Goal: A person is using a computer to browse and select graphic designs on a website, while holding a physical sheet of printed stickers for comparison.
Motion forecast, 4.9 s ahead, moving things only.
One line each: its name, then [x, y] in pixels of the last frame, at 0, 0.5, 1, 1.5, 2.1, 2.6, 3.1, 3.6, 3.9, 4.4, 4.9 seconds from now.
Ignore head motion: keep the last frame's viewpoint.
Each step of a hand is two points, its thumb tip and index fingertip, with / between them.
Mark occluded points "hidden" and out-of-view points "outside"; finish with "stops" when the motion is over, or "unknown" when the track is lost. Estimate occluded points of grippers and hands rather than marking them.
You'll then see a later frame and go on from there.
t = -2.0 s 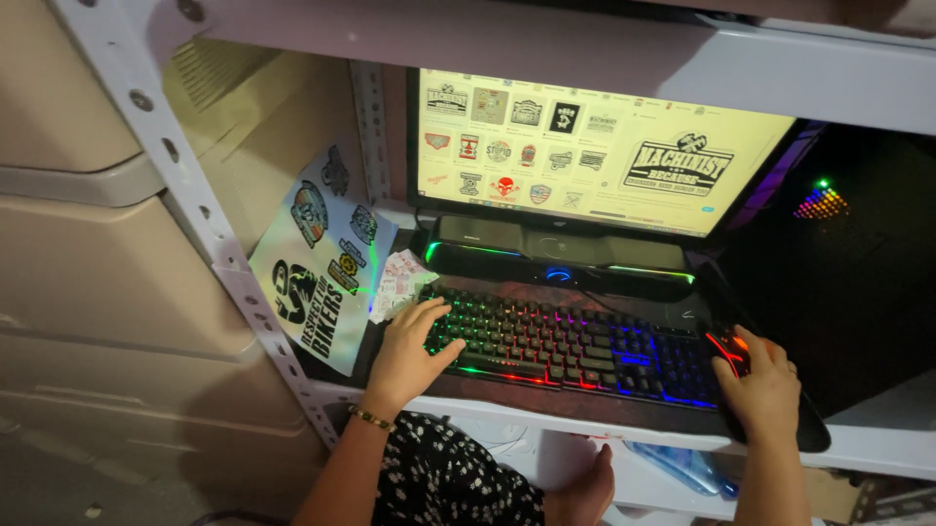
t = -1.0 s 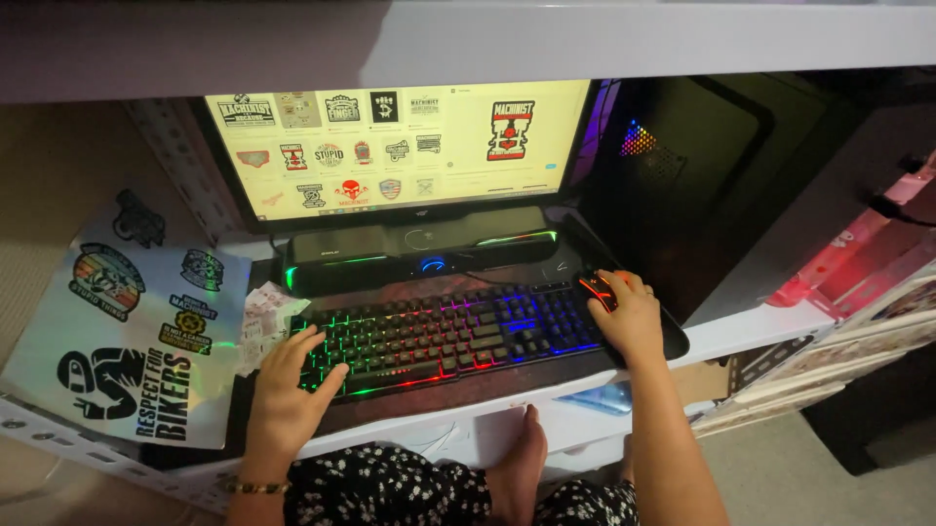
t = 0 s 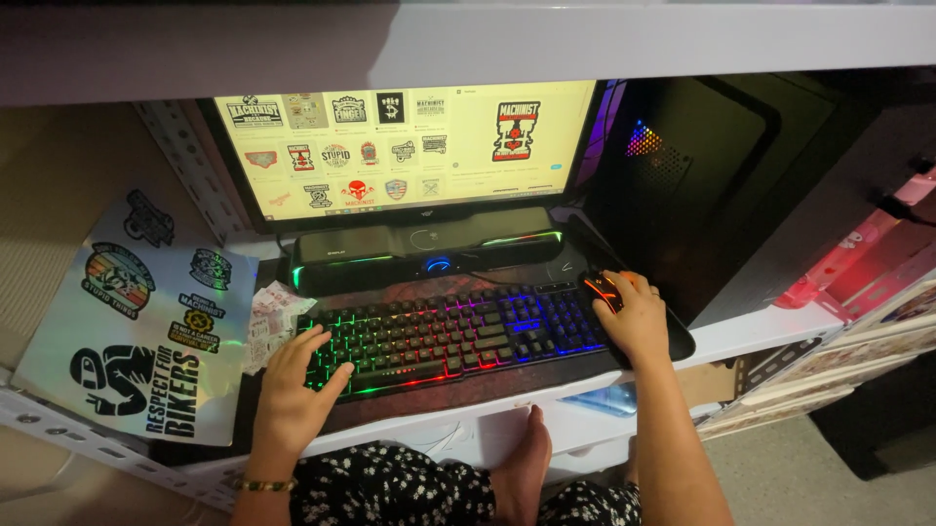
left hand: [347, 373]/[326, 336] [348, 373]/[327, 336] [348, 373]/[326, 337] [348, 373]/[327, 337] [347, 371]/[326, 336] [343, 370]/[325, 342] [335, 372]/[318, 346] [334, 371]/[319, 343] [329, 368]/[312, 344] stops

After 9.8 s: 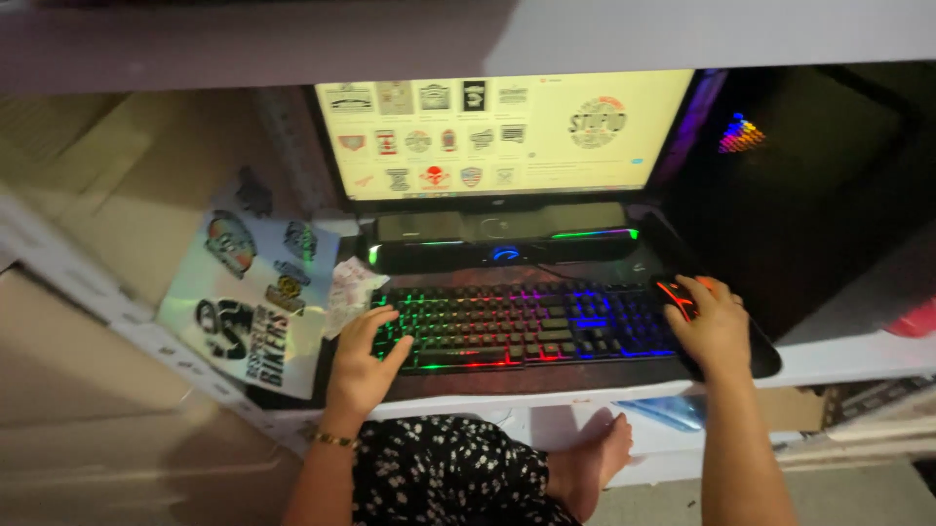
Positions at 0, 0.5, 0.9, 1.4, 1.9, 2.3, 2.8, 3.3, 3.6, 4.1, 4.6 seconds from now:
right hand: [670, 309]/[680, 278] [673, 308]/[683, 277] [671, 311]/[682, 278] [674, 308]/[687, 278] [673, 308]/[693, 276] [674, 309]/[694, 277] [675, 305]/[703, 278] stops

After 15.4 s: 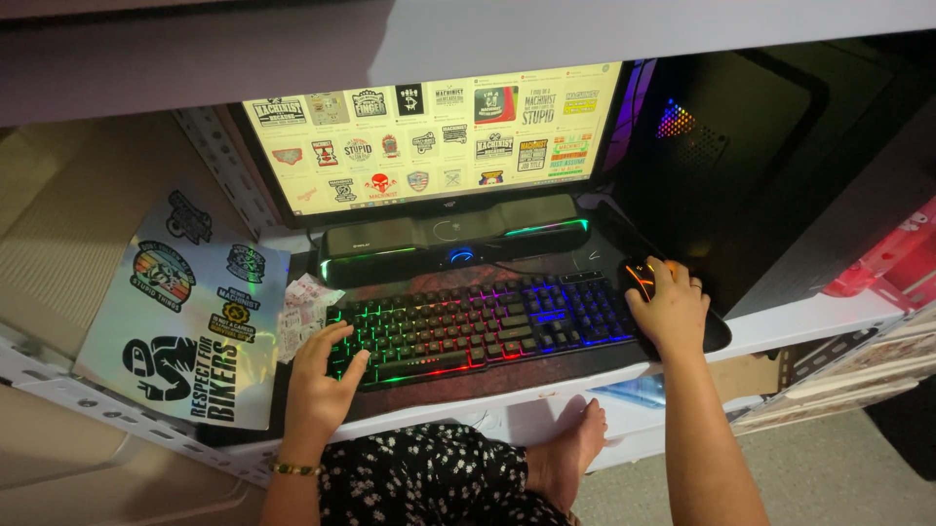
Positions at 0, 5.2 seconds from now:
black backlit computer mouse: [642, 281] [669, 275]
right hand: [634, 293]/[654, 260] [659, 288]/[675, 257]

